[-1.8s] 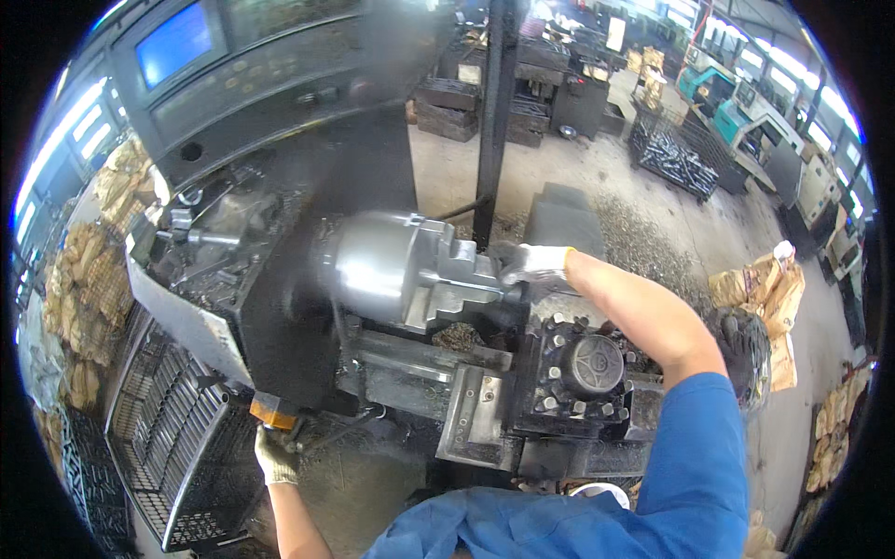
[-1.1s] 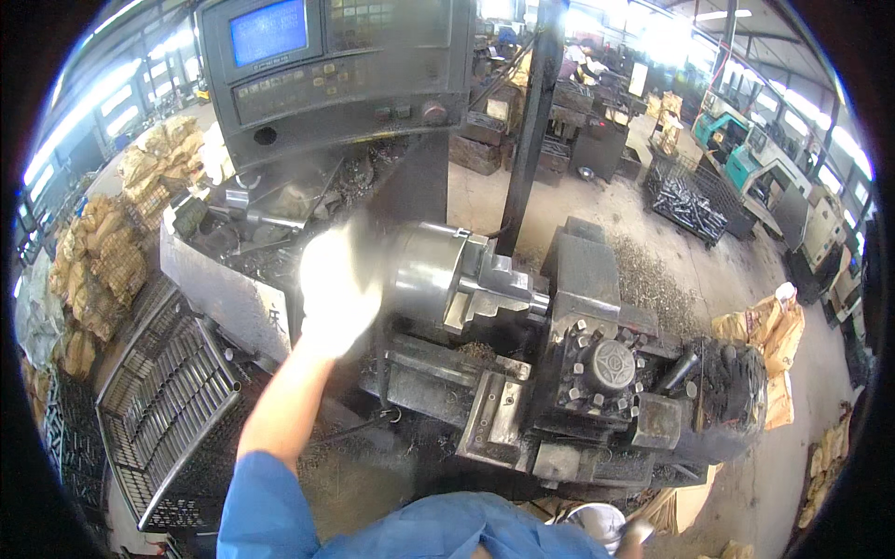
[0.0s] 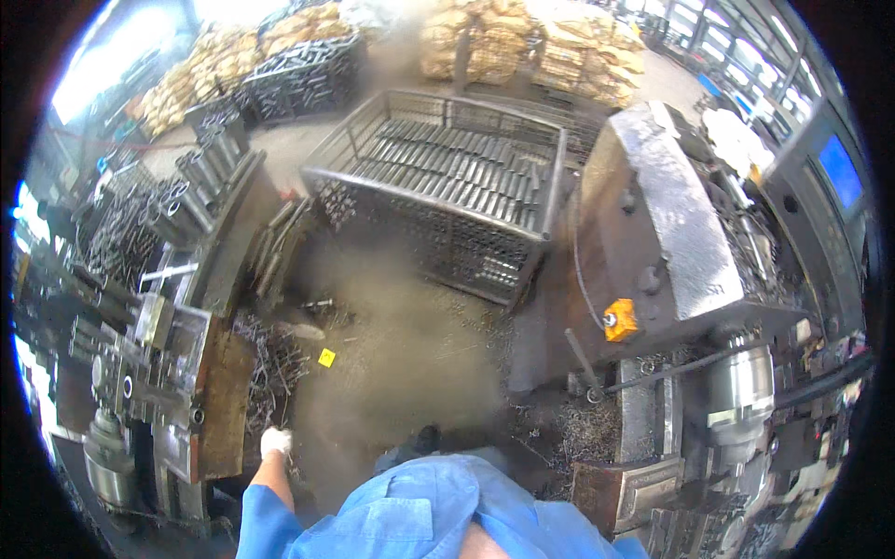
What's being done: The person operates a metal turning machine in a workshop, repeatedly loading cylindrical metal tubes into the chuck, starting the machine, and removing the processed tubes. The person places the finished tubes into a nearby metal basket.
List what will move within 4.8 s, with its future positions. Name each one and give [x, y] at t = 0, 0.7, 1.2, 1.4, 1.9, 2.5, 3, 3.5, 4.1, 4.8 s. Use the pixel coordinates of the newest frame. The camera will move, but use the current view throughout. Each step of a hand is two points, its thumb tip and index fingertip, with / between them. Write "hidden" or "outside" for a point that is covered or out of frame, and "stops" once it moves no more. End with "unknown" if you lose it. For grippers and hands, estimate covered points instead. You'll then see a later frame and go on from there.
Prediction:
left hand: [277, 445]/[273, 447] [284, 506]/[285, 511] outside outside outside [336, 524]/[346, 524] [333, 530]/[340, 531] [323, 528]/[328, 528] [300, 531]/[308, 531] [129, 450]/[108, 443]
right hand: [532, 490]/[533, 487] [462, 352]/[462, 354] [386, 355]/[388, 354] [324, 338]/[326, 339] [143, 308]/[140, 306] [119, 404]/[120, 408] [100, 409]/[101, 412] [89, 390]/[83, 389] [47, 347]/[46, 349] [134, 366]/[133, 364]

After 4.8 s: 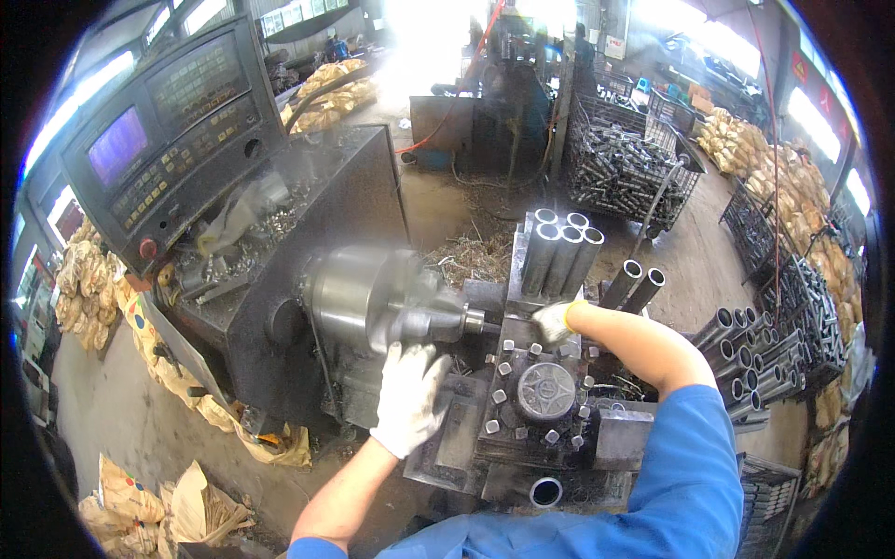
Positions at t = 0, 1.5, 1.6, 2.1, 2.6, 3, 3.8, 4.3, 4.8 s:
steel tube: [473, 321] hidden hidden hidden hidden hidden hidden [692, 343] [639, 499]
steel tube: [537, 492] [501, 448] [506, 353] [505, 330] [498, 329] [497, 327] [477, 325] stops
left hand: [436, 399]/[437, 364] [513, 453]/[513, 411] [448, 392]/[441, 346] [256, 453]/[270, 452] [238, 446]/[251, 455] [244, 441]/[254, 452] [248, 442]/[258, 448] [204, 283]/[182, 256] [249, 322]/[232, 293]
right hand: [547, 344]/[548, 335] [582, 378]/[564, 356] [566, 349]/[565, 321] [540, 352]/[537, 332] [533, 350]/[538, 339] [533, 344]/[536, 335] [537, 343]/[530, 313] [677, 350]/[689, 337] [608, 511]/[644, 473]

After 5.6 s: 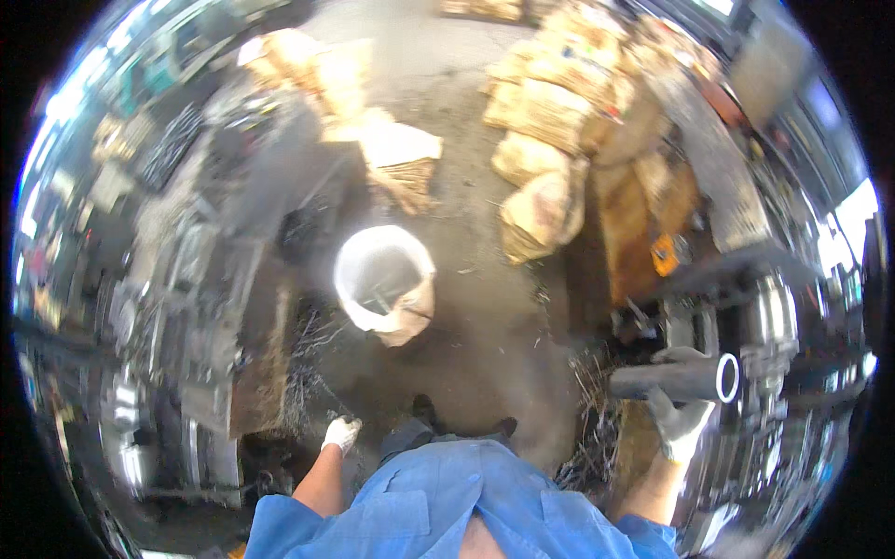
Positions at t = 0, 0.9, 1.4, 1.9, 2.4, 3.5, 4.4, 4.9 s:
steel tube: hidden [131, 373] [131, 373] [131, 373] [131, 373] [121, 304] hidden hidden
steel tube: [674, 380] [211, 333] [177, 333] [177, 333] [177, 333] [177, 333] [169, 343] [130, 340]
left hand: [359, 421]/[353, 421] outside [220, 480]/[206, 492] [143, 443]/[117, 452] [127, 436]/[102, 429] [148, 378]/[132, 373] [139, 384]/[115, 374] [285, 551]/[288, 542]
right hand: [640, 396]/[672, 358] [228, 344]/[212, 328] [135, 350]/[143, 337] [122, 300]/[128, 299] [158, 246]/[159, 238] [151, 291]/[143, 286] [184, 346]/[170, 336] [142, 305]/[140, 301]

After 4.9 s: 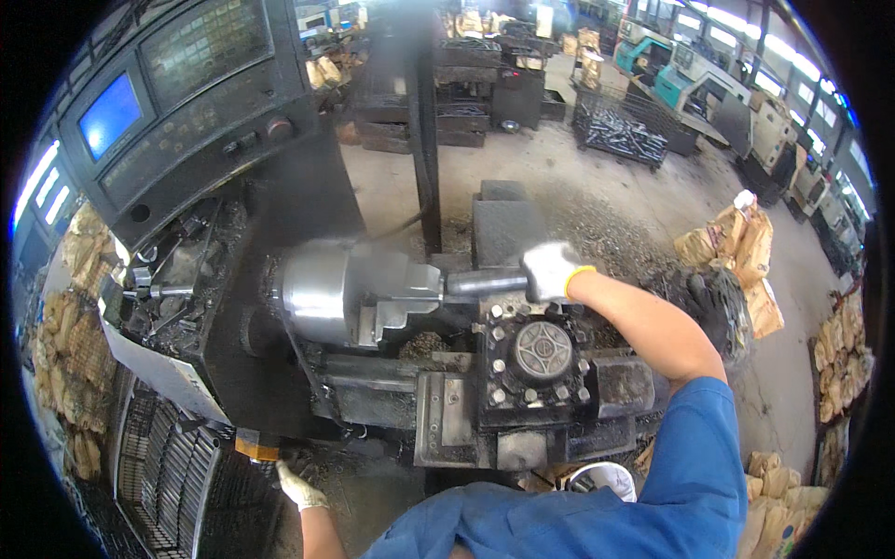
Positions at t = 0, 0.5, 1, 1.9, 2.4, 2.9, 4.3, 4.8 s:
steel tube: [489, 282] [446, 285] [448, 295] [448, 295] hidden hidden hidden hidden
left hand: [279, 457]/[288, 450] [244, 466]/[261, 467] [249, 462]/[233, 456] [363, 403]/[351, 390] outside outside outside outside
right hand: [537, 290]/[538, 278] [457, 303]/[450, 284] [661, 309]/[670, 293] [610, 460]/[613, 459] [498, 453]/[499, 452] [338, 509]/[338, 506] [296, 556]/[296, 552] [208, 490]/[207, 487]

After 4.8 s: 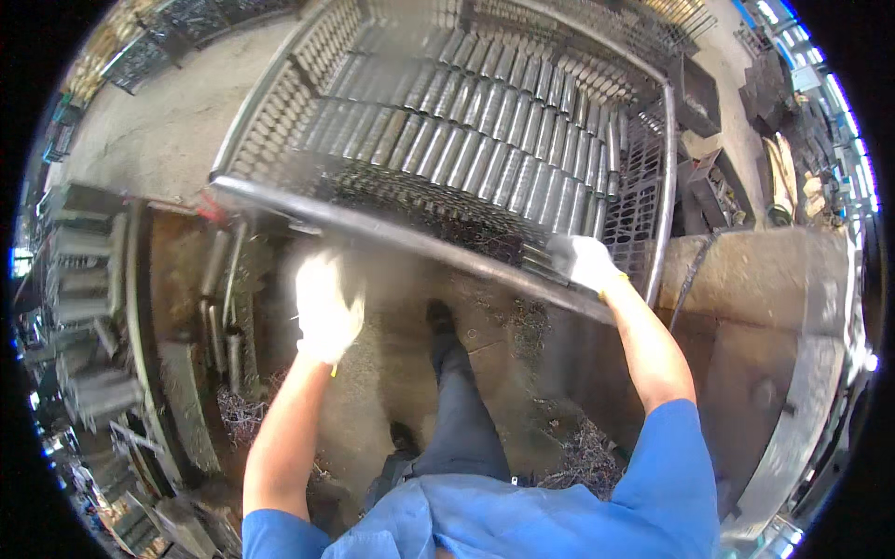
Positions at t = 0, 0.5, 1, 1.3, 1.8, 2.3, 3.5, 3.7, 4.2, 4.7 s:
steel tube: hidden [548, 269] [538, 266] [524, 214] outside outside outside stops
steel tube: hidden [550, 279] [534, 279] [521, 236] outside outside outside stops
left hand: [358, 283]/[346, 258] [405, 236]/[400, 219] [408, 238]/[403, 219] [410, 240]/[403, 220] [321, 538]/[279, 496] outside outside outside outside outside
right hand: [555, 261]/[552, 248] [527, 290]/[524, 287] [547, 285]/[549, 285] [534, 261]/[529, 241] outside outside [154, 468]/[145, 456] [158, 507]/[155, 500] [181, 541]/[177, 532] [155, 480]/[156, 468]

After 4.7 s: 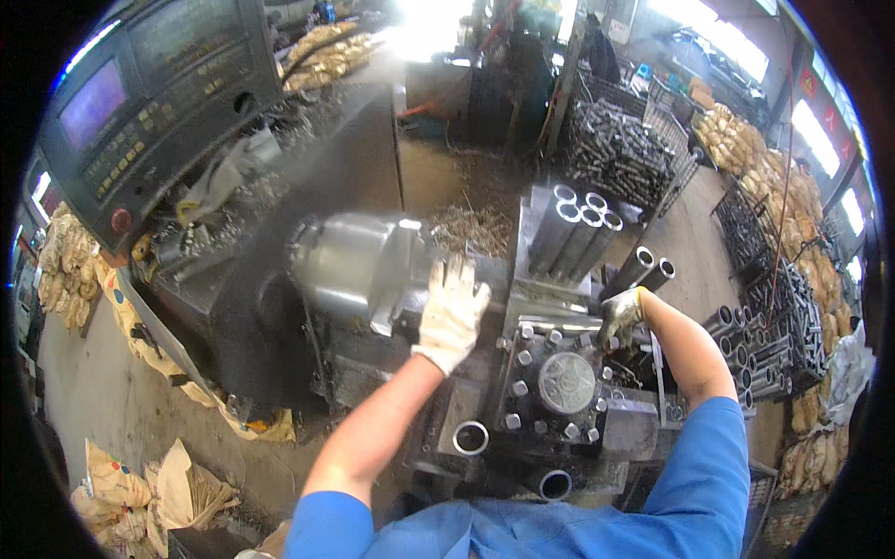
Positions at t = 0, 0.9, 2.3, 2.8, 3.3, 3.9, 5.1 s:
steel tube: hidden hidden hidden [665, 299] outside outside hidden
steel tube: [468, 440] [509, 286] [502, 306] [492, 304] [492, 304] hidden hidden
left hand: [478, 313]/[484, 289] [425, 358]/[422, 340] [233, 426]/[244, 430] [183, 216]/[160, 191] [340, 443]/[328, 397] outside outside
right hand: [603, 346]/[598, 341] [556, 322]/[558, 285] [548, 324]/[547, 301] [651, 303]/[668, 284] [595, 556]/[608, 501] outside unknown

